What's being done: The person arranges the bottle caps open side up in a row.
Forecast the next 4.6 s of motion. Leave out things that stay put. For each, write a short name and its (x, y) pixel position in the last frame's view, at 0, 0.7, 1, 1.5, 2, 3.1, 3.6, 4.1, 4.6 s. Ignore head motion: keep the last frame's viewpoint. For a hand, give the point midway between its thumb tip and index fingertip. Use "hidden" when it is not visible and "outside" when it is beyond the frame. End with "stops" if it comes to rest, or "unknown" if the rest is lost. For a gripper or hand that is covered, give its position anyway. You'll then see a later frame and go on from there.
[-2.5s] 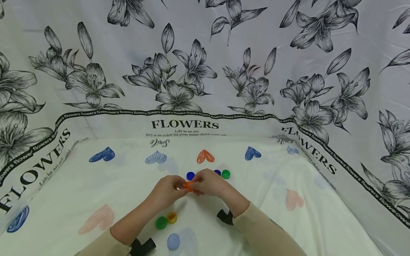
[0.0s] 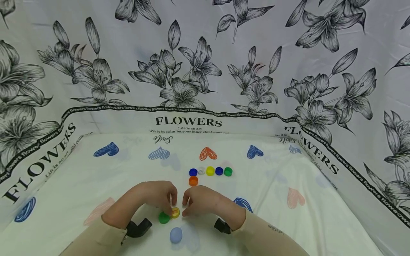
golden yellow bottle cap: (175, 213) (185, 214) (190, 208) (191, 198) (197, 180) (202, 169) (205, 172) (203, 180) (203, 180)
left hand: (167, 212) (179, 213) (182, 209) (186, 202) (194, 183) (195, 170) (196, 176) (197, 183) (199, 185)
right hand: (179, 212) (187, 217) (189, 212) (190, 201) (195, 181) (202, 169) (204, 172) (202, 179) (202, 179)

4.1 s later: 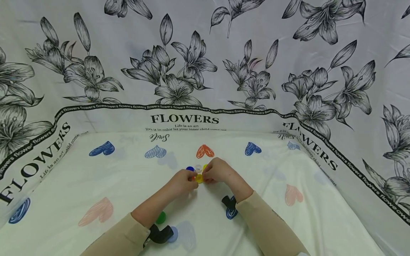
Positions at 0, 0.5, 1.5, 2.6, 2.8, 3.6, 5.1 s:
green bottle cap: (161, 217) (161, 217) (160, 218) (185, 200) (188, 193) (205, 175) (207, 179)
left hand: (193, 182) (195, 184) (157, 211) (179, 206) (182, 198) (197, 175) (195, 174)
right hand: (198, 177) (198, 178) (184, 195) (182, 207) (184, 199) (204, 174) (202, 177)

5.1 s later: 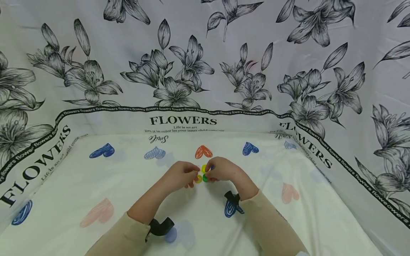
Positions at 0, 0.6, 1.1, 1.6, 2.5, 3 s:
light blue bottle cap: (171, 235) (171, 235) (179, 227) (188, 223) (212, 180) (220, 182)
left hand: (193, 174) (168, 216) (168, 230) (181, 227) (204, 181) (212, 186)
right hand: (201, 177) (179, 213) (180, 226) (184, 228) (209, 182) (216, 179)

